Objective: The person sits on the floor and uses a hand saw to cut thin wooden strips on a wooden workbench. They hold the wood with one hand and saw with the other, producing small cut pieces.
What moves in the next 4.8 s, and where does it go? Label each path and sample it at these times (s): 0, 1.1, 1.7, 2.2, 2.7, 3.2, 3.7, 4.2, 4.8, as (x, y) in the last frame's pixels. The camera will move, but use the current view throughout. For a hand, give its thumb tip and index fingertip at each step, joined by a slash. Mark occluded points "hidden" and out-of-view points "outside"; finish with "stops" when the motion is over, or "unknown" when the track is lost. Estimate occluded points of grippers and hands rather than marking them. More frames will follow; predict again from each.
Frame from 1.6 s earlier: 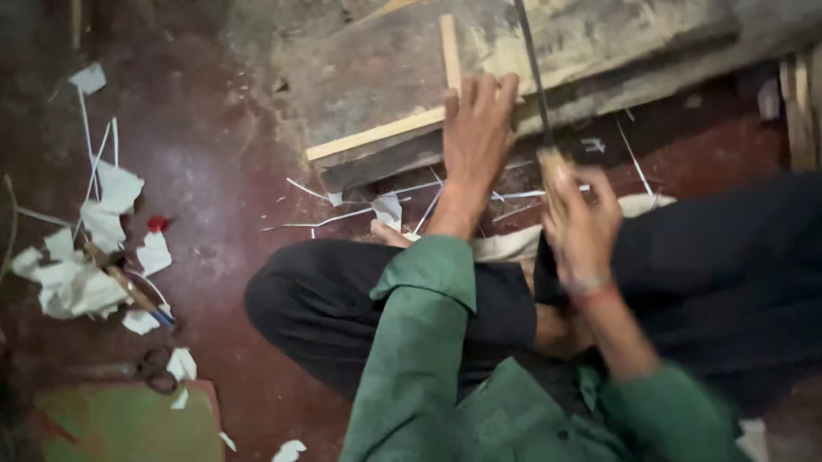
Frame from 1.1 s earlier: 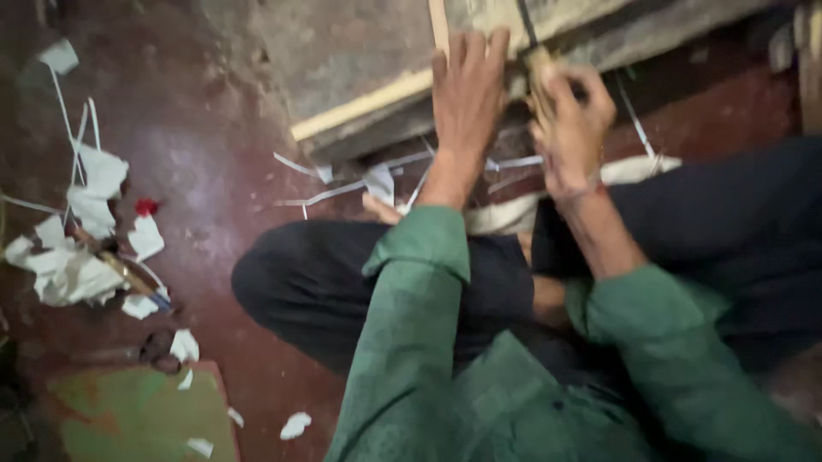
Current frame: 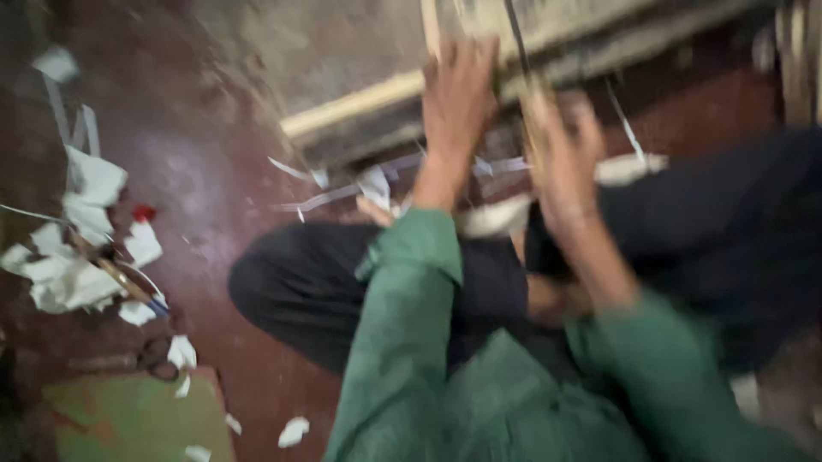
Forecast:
hand saw with wooden handle: (524, 64) (529, 114) (518, 74) (524, 61) (520, 76) (511, 40) (525, 80) (507, 46) (528, 79)
left hand: (486, 80)/(494, 42) (475, 78)/(484, 38) (477, 82)/(485, 39) (476, 86)/(484, 46) (480, 77)/(485, 42) (468, 87)/(476, 46) (467, 74)/(481, 37) (475, 97)/(483, 51) (478, 97)/(482, 38)
right hand: (547, 116)/(549, 111) (541, 133)/(543, 131) (542, 109)/(541, 102) (543, 104)/(541, 104) (540, 105)/(541, 106) (535, 86)/(535, 85) (540, 109)/(542, 102) (533, 110)/(532, 110) (544, 122)/(544, 115)

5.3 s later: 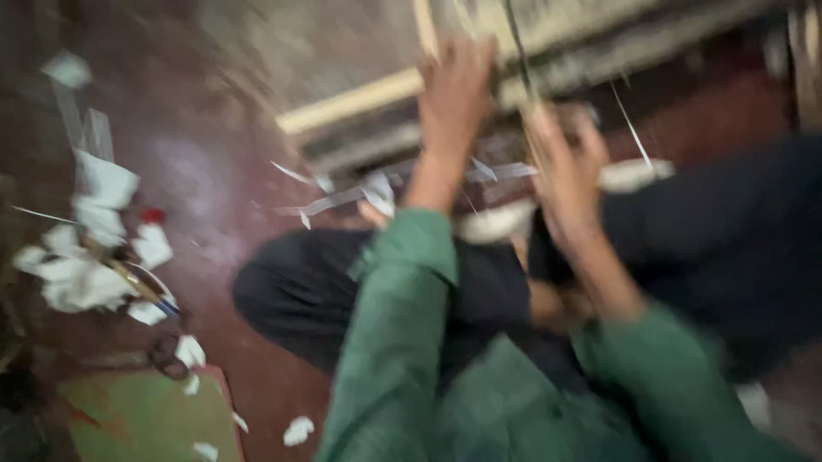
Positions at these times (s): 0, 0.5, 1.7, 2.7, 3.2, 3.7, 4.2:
hand saw with wooden handle: (525, 77) (530, 81) (527, 91) (526, 120) (519, 71) (526, 103) (520, 68)
right hand: (545, 118)/(544, 119) (549, 130)/(551, 131) (544, 129)/(540, 124) (539, 148)/(539, 151) (545, 129)/(551, 126) (547, 142)/(543, 133) (542, 125)/(539, 128)

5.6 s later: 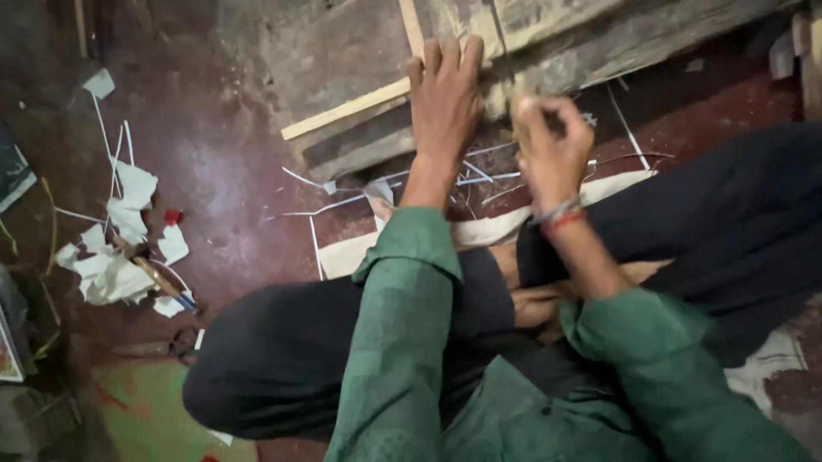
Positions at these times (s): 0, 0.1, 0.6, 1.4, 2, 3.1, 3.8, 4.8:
hand saw with wooden handle: (506, 62) (515, 95) (518, 66) (532, 123) (524, 67) (521, 62) (531, 74) (558, 79)
left hand: (466, 91)/(477, 56) (463, 72)/(474, 41) (484, 97)/(487, 56) (482, 78)/(492, 28) (488, 84)/(500, 29) (488, 96)/(499, 50) (498, 91)/(511, 40) (470, 125)/(426, 123)
right hand: (534, 128)/(534, 129) (532, 129)/(534, 126) (546, 127)/(544, 129) (546, 144)/(545, 139) (547, 131)/(545, 128) (544, 120)/(540, 119) (550, 140)/(550, 138) (581, 144)/(581, 146)

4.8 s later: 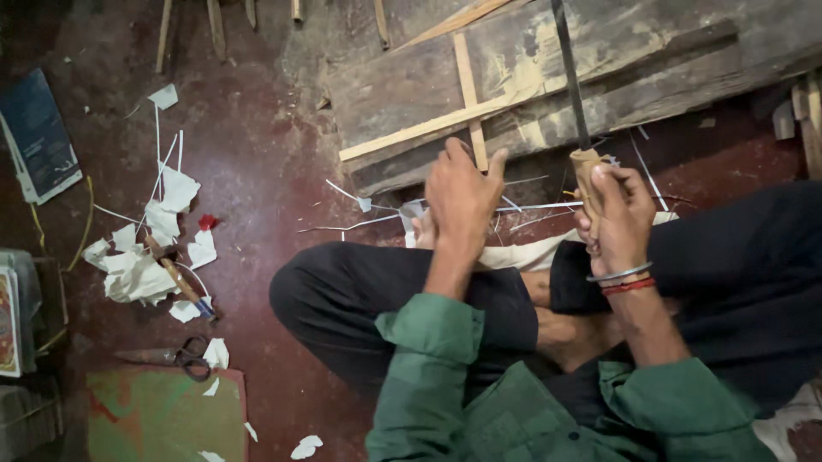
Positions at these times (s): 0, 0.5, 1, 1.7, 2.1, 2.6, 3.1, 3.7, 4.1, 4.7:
hand saw with wooden handle: (579, 118) (527, 51) (519, 53) (534, 49) (527, 39) (553, 111) (551, 121) (558, 119) (548, 102) (556, 110)
left hand: (501, 152)/(461, 148) (497, 150)/(471, 144) (501, 149)/(476, 143) (412, 59)/(392, 51) (424, 78)/(399, 63) (429, 86)/(403, 68) (434, 93)/(402, 54) (441, 96)/(408, 55) (442, 97)/(410, 56) (446, 93)/(401, 41)
right hand: (599, 174)/(598, 176) (546, 94)/(562, 41) (542, 102)/(560, 53) (556, 94)/(570, 43) (553, 89)/(564, 34) (563, 159)/(567, 151) (572, 164)/(567, 163) (574, 159)/(570, 161) (567, 152)/(565, 157) (564, 145)/(566, 152)

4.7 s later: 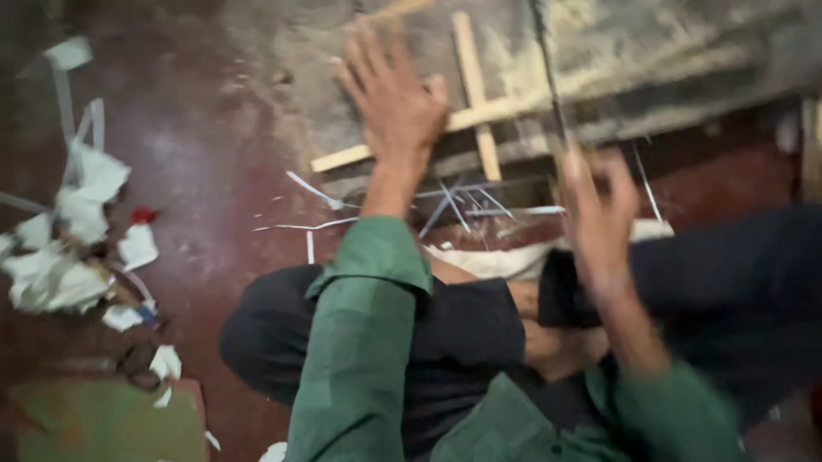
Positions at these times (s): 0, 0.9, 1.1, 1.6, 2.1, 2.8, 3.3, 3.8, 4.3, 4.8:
hand saw with wooden handle: (560, 118) (562, 149) (559, 97) (560, 148) (552, 134) (556, 137) (550, 141) (547, 119) (571, 117) (563, 168)
long thin wooden strip: (462, 118) (453, 115) (459, 111) (458, 131) (452, 123) (459, 132) (451, 124) (453, 120) (455, 99) (462, 132)
left hand: (430, 83)/(377, 16) (419, 75)/(364, 3) (426, 85)/(374, 29) (428, 83)/(391, 24) (430, 83)/(392, 15) (429, 96)/(394, 24) (423, 85)/(386, 10) (435, 94)/(400, 25) (436, 94)/(405, 41) (438, 110)/(404, 34)
right hand: (567, 161)/(566, 166) (587, 195)/(584, 199) (579, 152)/(578, 160) (576, 188)/(578, 192) (569, 168)/(571, 172) (574, 171)/(573, 175) (565, 170)/(571, 181) (572, 162)/(571, 167) (596, 177)/(594, 183) (590, 219)/(591, 223)

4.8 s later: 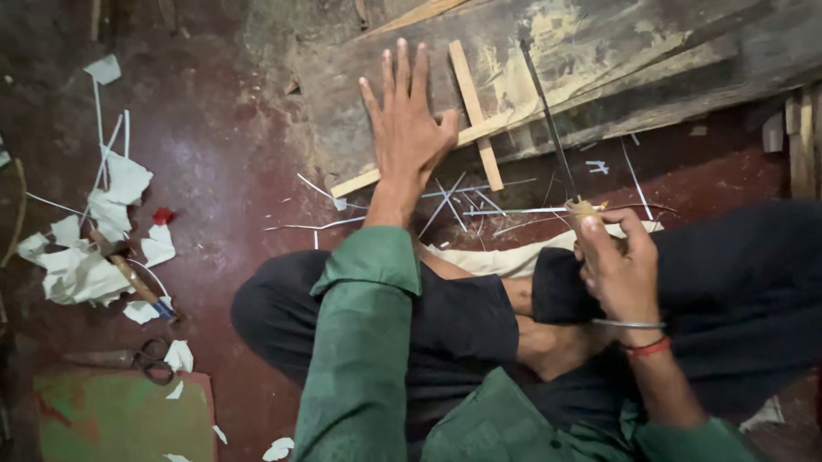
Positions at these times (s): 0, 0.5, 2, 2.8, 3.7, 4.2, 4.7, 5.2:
hand saw with wooden handle: (565, 169) (563, 175) (530, 90) (555, 111) (551, 151) (544, 118) (546, 118) (547, 106)
long thin wooden strip: (467, 135) (468, 132) (453, 136) (454, 118) (459, 138) (457, 129) (456, 131) (452, 116)
left hand: (446, 114)/(414, 43) (436, 88)/(403, 32) (466, 86)/(435, 29) (464, 69)/(433, 14) (459, 68)/(443, 67) (463, 76)/(431, 20) stops
right hand: (590, 218)/(592, 223) (585, 228)/(584, 234) (555, 135)/(558, 144) (581, 161)/(581, 169) (568, 197)/(567, 203) (562, 152)/(564, 167) (558, 147)/(561, 164) (566, 158)/(574, 170)

